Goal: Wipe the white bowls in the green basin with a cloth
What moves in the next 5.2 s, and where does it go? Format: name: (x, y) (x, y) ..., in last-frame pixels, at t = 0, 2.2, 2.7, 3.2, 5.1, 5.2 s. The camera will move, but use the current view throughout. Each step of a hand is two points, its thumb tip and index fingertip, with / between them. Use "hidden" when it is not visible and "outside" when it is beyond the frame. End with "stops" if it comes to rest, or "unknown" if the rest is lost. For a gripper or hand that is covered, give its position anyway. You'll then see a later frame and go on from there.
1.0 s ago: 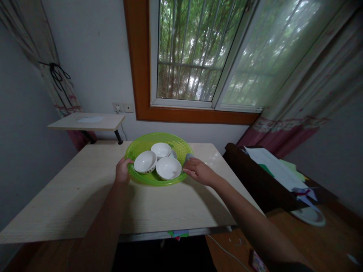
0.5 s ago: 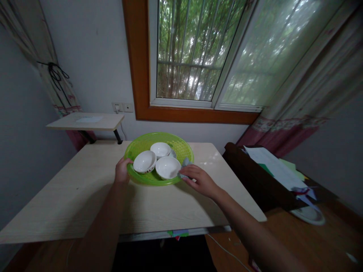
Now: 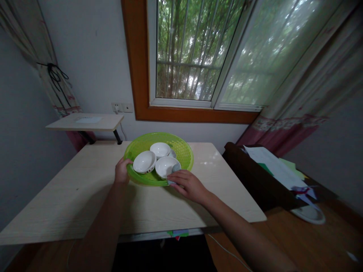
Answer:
small gray-blue cloth: (173, 175) (156, 174) (167, 171) (187, 152) (187, 156) (188, 159)
right hand: (172, 186)/(166, 180) (154, 183)/(149, 176) (167, 182)/(162, 176) (187, 157)/(184, 155) (188, 162)/(185, 160) (188, 166)/(184, 163)

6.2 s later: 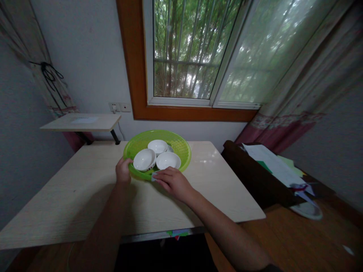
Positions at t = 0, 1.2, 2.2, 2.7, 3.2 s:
small gray-blue cloth: (154, 177) (143, 172) (153, 174) (152, 177) hidden
white bowl: (144, 159) (144, 159) (147, 163) (151, 166) (153, 167)
right hand: (156, 182)/(152, 178) (147, 176)/(141, 174) (157, 175)/(152, 176) (155, 178)/(150, 178) (158, 179)/(161, 184)

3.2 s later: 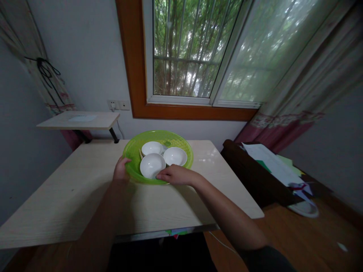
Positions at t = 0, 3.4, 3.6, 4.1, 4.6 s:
small gray-blue cloth: hidden (161, 179) (165, 179) (161, 177) (145, 175)
white bowl: (153, 166) (163, 166) stops
right hand: (157, 178)/(160, 183) (166, 180)/(161, 180) (171, 179)/(167, 180) (167, 178)/(160, 179) (146, 181)/(141, 176)

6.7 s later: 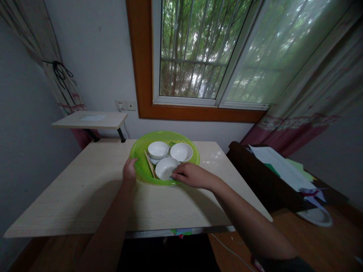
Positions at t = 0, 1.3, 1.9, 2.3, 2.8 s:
right hand: (173, 177)/(176, 183) (163, 178)/(165, 182) (184, 170)/(186, 171) (182, 174)/(186, 175) (170, 186)/(172, 186)

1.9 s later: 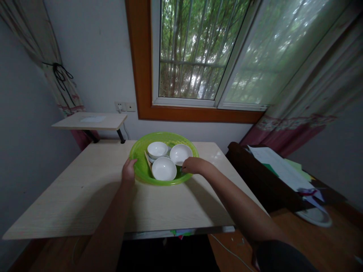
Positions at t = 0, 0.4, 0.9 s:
right hand: (184, 170)/(185, 172) (182, 175)/(185, 176) (169, 186)/(171, 187)

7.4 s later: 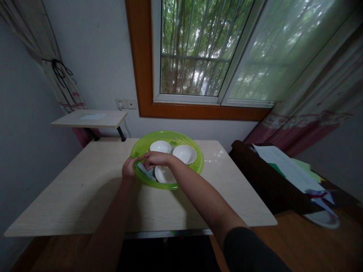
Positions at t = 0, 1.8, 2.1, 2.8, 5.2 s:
small gray-blue cloth: hidden (146, 171) (143, 167) (154, 175) (161, 179)

